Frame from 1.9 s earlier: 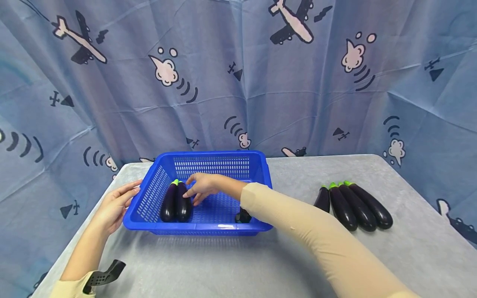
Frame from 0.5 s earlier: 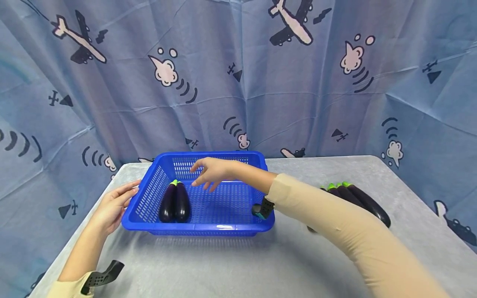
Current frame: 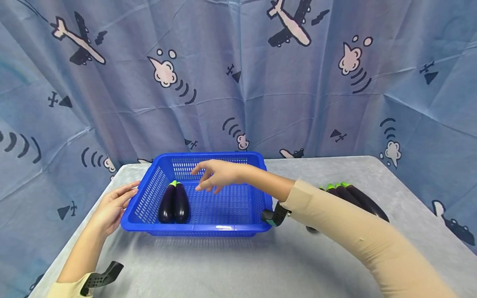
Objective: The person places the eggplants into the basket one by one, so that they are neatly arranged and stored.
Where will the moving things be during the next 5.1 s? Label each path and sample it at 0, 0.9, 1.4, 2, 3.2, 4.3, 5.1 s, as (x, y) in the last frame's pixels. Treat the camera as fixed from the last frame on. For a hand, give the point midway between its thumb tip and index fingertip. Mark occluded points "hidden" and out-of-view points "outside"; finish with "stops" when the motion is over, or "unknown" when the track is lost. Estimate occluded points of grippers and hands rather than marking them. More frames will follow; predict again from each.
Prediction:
dark purple eggplant: (319, 201) (319, 201) (319, 201) (319, 201) (319, 201) (317, 211) (309, 208)
right hand: (202, 182) (221, 187) (237, 183) (266, 173) (317, 175) (326, 189) (316, 196)

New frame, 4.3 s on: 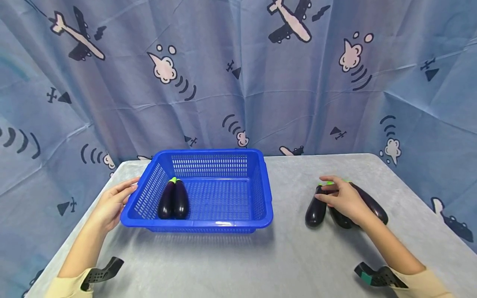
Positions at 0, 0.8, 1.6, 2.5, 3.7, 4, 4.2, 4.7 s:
dark purple eggplant: (317, 207) (309, 204) (306, 205) (306, 204) (307, 199) (308, 199) stops
right hand: (326, 186) (315, 193) (311, 195) (313, 192) (315, 188) stops

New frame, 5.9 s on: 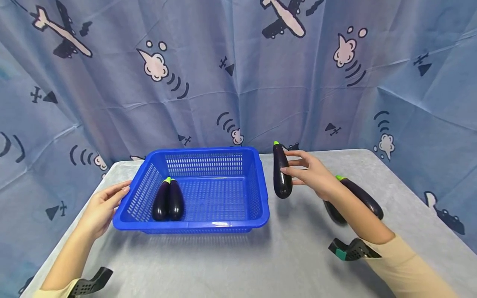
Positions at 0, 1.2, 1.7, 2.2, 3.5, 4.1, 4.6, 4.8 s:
dark purple eggplant: (282, 171) (249, 161) (235, 164) (221, 166) (207, 167) (201, 172) (194, 182) (192, 187)
right hand: (291, 160) (258, 150) (243, 153) (229, 156) (214, 157) (206, 164) (199, 174) (198, 178)

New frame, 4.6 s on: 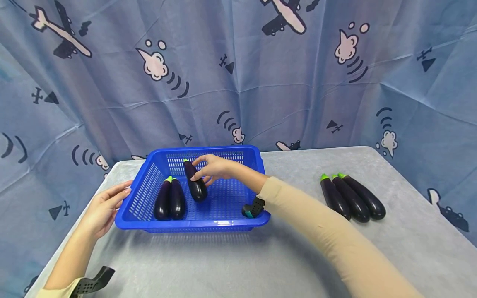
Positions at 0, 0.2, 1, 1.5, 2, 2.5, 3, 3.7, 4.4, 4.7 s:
dark purple eggplant: (195, 181) (194, 186) (194, 195) (195, 196) (191, 199) stops
right hand: (200, 173) (199, 177) (200, 185) (201, 187) (200, 190) (200, 191) (201, 189) (200, 182) (199, 175) (198, 173)

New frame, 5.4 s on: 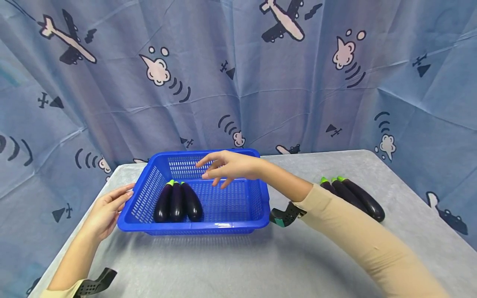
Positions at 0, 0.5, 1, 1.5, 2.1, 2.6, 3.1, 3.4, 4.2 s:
right hand: (209, 173) (221, 172) (238, 170) (257, 170) (281, 168) (297, 167) (315, 169) (326, 170) (342, 177)

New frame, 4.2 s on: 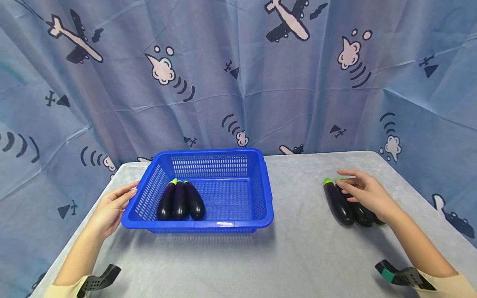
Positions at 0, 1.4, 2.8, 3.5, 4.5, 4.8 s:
purple eggplant with large green stem: (338, 203) (327, 200) (321, 197) (317, 196) (310, 197) (309, 197)
right hand: (346, 178) (334, 192) (329, 191) (326, 190) (320, 188) (319, 186)

